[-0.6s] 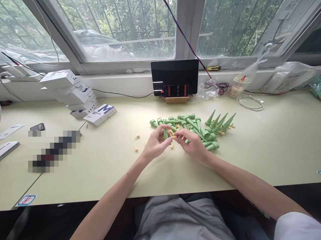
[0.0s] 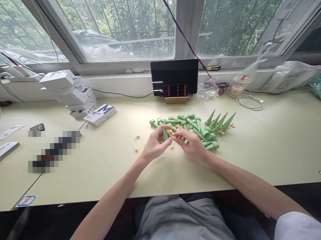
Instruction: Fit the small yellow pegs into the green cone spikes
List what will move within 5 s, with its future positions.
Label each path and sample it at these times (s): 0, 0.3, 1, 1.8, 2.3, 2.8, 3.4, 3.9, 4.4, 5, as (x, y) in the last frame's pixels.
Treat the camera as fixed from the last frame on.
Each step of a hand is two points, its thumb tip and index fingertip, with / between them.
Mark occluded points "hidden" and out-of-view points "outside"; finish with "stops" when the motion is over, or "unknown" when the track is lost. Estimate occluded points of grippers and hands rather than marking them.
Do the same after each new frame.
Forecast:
right hand: (175, 139)/(173, 138) (175, 139)/(173, 138) (175, 138)/(174, 140) (176, 139)/(173, 139) (175, 138)/(174, 140) (176, 138)/(177, 144) (176, 138)/(182, 147) (176, 137)/(178, 143) (175, 140)/(174, 140) (175, 139)/(176, 141)

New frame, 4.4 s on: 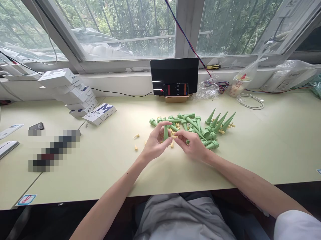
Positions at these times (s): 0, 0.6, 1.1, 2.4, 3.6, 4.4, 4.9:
right hand: (175, 140)/(174, 139) (175, 138)/(176, 140) (175, 139)/(175, 140) (175, 138)/(175, 139) (175, 139)/(178, 145) (174, 140)/(174, 141) (174, 141)/(173, 140)

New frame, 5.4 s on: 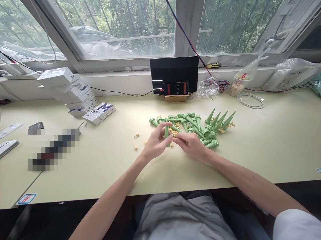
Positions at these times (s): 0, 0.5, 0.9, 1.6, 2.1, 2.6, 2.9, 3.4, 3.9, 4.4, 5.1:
left hand: (174, 135)/(174, 127) (174, 135)/(173, 126) (174, 135)/(174, 126) (171, 131)/(163, 115) (176, 135)/(174, 137) (174, 133)/(173, 136) (174, 133)/(174, 135) (176, 135)/(173, 136) stops
right hand: (174, 140)/(177, 145) (174, 141)/(172, 140) (174, 140)/(176, 145) (175, 138)/(176, 144) (177, 136)/(176, 142) (175, 137)/(174, 136) (175, 136)/(175, 137) (175, 136)/(175, 138) (176, 137)/(176, 141) stops

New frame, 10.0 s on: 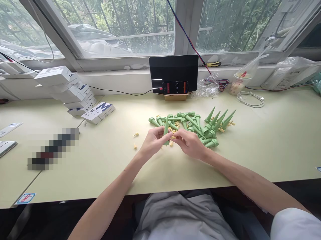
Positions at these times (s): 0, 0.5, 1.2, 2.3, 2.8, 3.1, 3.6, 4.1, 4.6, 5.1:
green cone spike: (166, 131) (166, 132) (166, 132) (166, 132) (166, 132) (166, 132) (166, 133) (166, 134) (165, 136) (173, 137)
left hand: (175, 134)/(175, 135) (175, 134)/(174, 136) (175, 135)/(173, 137) (175, 135)/(172, 137) (175, 136)/(172, 137) (174, 135)/(172, 137) (175, 136)/(172, 138) (172, 131)/(172, 138) (169, 128)/(171, 136) (177, 139)/(174, 145)
right hand: (174, 139)/(175, 141) (174, 139)/(175, 142) (174, 140)/(174, 143) (174, 140)/(175, 144) (174, 139)/(177, 145) (174, 139)/(177, 145) (174, 139)/(177, 145) (174, 139)/(177, 145) (174, 138)/(178, 145) (180, 130)/(177, 131)

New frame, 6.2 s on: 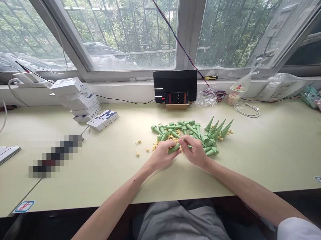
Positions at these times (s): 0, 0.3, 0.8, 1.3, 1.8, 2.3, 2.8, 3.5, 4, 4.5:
green cone spike: (174, 149) (174, 149) (176, 144) (209, 122) (209, 124) (207, 126) stops
left hand: (181, 150)/(176, 155) (180, 150)/(176, 154) (180, 146)/(179, 142) (175, 142)/(175, 143) (175, 143)/(175, 144) (175, 142)/(175, 145) (176, 143)/(176, 145) (173, 141)/(173, 144) (165, 141)/(165, 137) (164, 141)/(165, 138)
right hand: (181, 141)/(180, 146) (181, 142)/(180, 147) (183, 138)/(182, 143) (211, 114)/(209, 117) (205, 117)/(205, 121) (202, 120)/(203, 124) (205, 121)/(203, 120) (182, 137)/(179, 135) (180, 141)/(179, 143) (180, 141)/(179, 142)

